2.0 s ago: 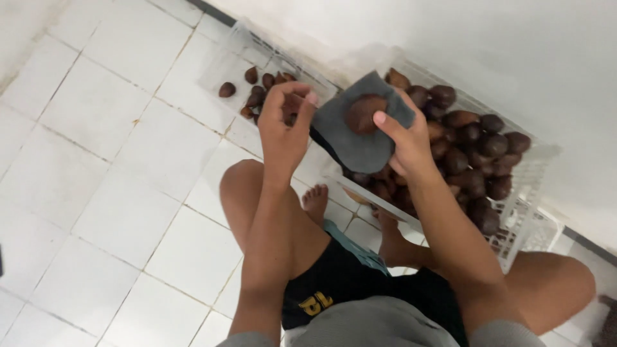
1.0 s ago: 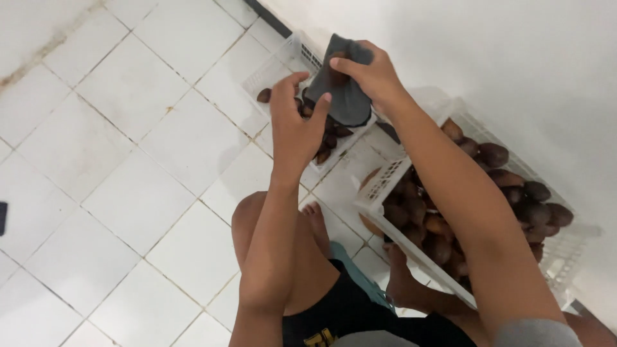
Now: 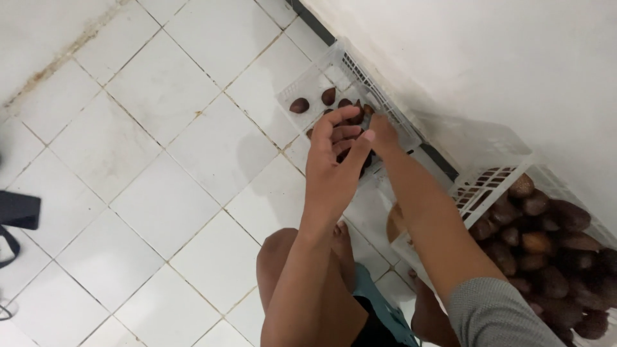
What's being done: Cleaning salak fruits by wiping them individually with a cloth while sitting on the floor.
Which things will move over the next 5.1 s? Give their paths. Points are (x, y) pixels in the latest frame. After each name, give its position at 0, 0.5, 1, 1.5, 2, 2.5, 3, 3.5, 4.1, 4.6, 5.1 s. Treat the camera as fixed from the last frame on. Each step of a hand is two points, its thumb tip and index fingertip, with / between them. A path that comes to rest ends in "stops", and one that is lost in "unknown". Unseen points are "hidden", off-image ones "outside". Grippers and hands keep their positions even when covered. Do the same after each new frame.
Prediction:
gray cloth: (416, 133) (421, 122) outside outside outside outside outside outside outside outside outside
brown salak fruit: hidden hidden hidden hidden hidden hidden outside outside (569, 340) (567, 343) (568, 346)
left hand: (371, 129)/(358, 108) (389, 164)/(382, 138) (472, 235)/(463, 248) (531, 333)/(532, 318) (473, 322)/(476, 300) (564, 344)/(557, 323) outside/(598, 342) outside outside/(571, 318) outside/(570, 332) outside/(575, 317)
right hand: (370, 128)/(378, 119) (430, 106)/(431, 89) outside outside outside outside outside outside outside outside outside

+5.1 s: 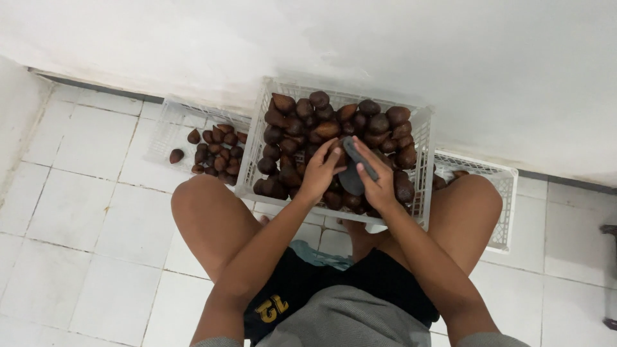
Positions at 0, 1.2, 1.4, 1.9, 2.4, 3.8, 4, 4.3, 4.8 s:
left hand: (338, 147)/(337, 138) (348, 161)/(339, 149) (360, 167)/(351, 155) (354, 169)/(346, 149) (333, 145)/(336, 132) (354, 160)/(344, 149) (360, 162)/(352, 146) (345, 144)/(340, 134) (352, 151)/(345, 140)
right hand: (357, 162)/(354, 143) (356, 168)/(353, 145) (364, 165)/(360, 144) (360, 168)/(355, 144) (363, 165)/(361, 142) (362, 168)/(362, 143) (371, 164)/(367, 143) (362, 168)/(362, 142) (369, 164)/(367, 141)

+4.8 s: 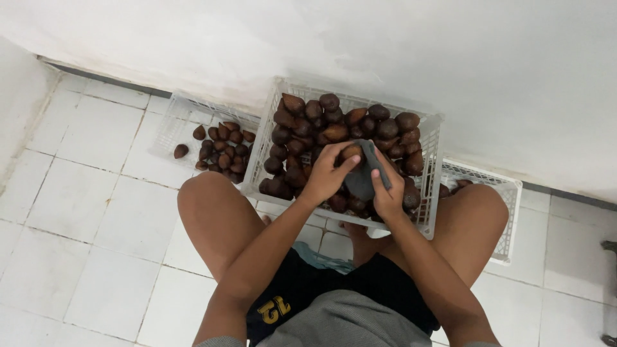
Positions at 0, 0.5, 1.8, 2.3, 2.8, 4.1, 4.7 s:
left hand: (358, 154)/(352, 144) (353, 149)/(353, 142) (345, 148)/(350, 144) (356, 161)/(354, 148) (352, 169)/(349, 151) stops
right hand: (376, 168)/(374, 145) (379, 165)/(373, 148) (365, 172)/(366, 149) (369, 171)/(371, 146) (362, 172)/(361, 149) (373, 164)/(368, 149) (372, 163)/(366, 147)

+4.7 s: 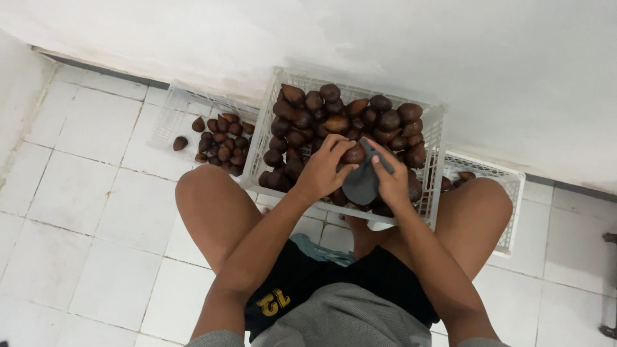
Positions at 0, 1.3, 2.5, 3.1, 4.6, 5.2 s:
gray cloth: (363, 176) (373, 163) (370, 166) (369, 167) (369, 169) (366, 175)
brown salak fruit: (353, 153) (354, 140) (354, 145) (354, 147) (358, 144) (361, 148)
left hand: (355, 166)/(355, 145) (341, 134)/(348, 135) (354, 154)/(357, 128) (354, 157)/(358, 129) (349, 140)/(355, 135) (362, 160)/(364, 135)
right hand: (374, 157)/(368, 141) (395, 151)/(389, 140) (385, 155)/(384, 137) (385, 155)/(383, 137) (383, 160)/(380, 138) (393, 147)/(379, 143)

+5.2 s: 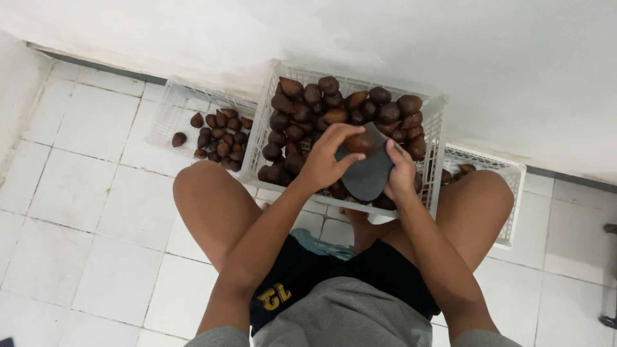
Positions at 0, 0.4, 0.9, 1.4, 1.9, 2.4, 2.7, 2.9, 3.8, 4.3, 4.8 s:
gray cloth: (366, 169) (364, 163) (371, 155) (365, 169) (367, 164) (373, 159) (368, 158) (366, 154) (370, 163) (381, 155) (380, 156)
brown salak fruit: (362, 141) (354, 139) (351, 139) (357, 148) (358, 143) (360, 142) (354, 139) (351, 138) (352, 133) stops
left hand: (363, 153)/(365, 127) (358, 147)/(353, 127) (356, 144)/(347, 128) (354, 154)/(363, 144) (361, 151)/(357, 133) (358, 153)/(360, 130) (361, 149)/(352, 128) (359, 139)/(352, 126) (355, 147)/(345, 123) (349, 140)/(352, 113) (352, 142)/(351, 126)
right hand: (393, 140)/(379, 136) (379, 152)/(377, 127) (392, 147)/(387, 128) (380, 142)/(370, 134) (380, 148)/(375, 127) (392, 146)/(383, 128) (381, 148)/(376, 126) (375, 151)/(372, 128) (386, 141)/(377, 134) (414, 136)/(402, 130) (409, 137)/(398, 130)

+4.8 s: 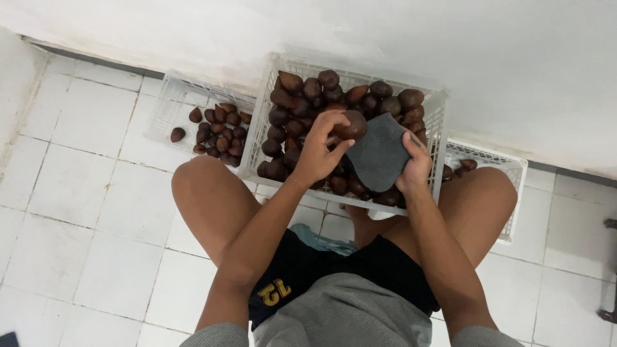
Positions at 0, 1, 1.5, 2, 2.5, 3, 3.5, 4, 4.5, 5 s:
gray cloth: (379, 152) (378, 153) (378, 154) (377, 154) (377, 154) (377, 154) (378, 154) (376, 153) (357, 140) (285, 145)
brown salak fruit: (351, 125) (353, 126) (354, 125) (354, 126) (355, 127) (356, 128) (351, 132) (348, 130) (336, 126) (276, 110)
left hand: (351, 138)/(349, 122) (352, 139)/(351, 123) (353, 139)/(349, 135) (353, 139)/(347, 126) (352, 139)/(359, 121) (352, 141)/(348, 136) (352, 145)/(359, 126) (348, 143)/(340, 119) (341, 141)/(327, 119) (264, 115)/(260, 96)
right hand: (408, 133)/(397, 126) (407, 132)/(396, 127) (406, 132)/(395, 126) (406, 131)/(396, 127) (406, 131)/(395, 126) (405, 131)/(394, 126) (406, 131)/(394, 126) (405, 130)/(394, 127) (363, 138)/(356, 116) (270, 128)/(273, 88)

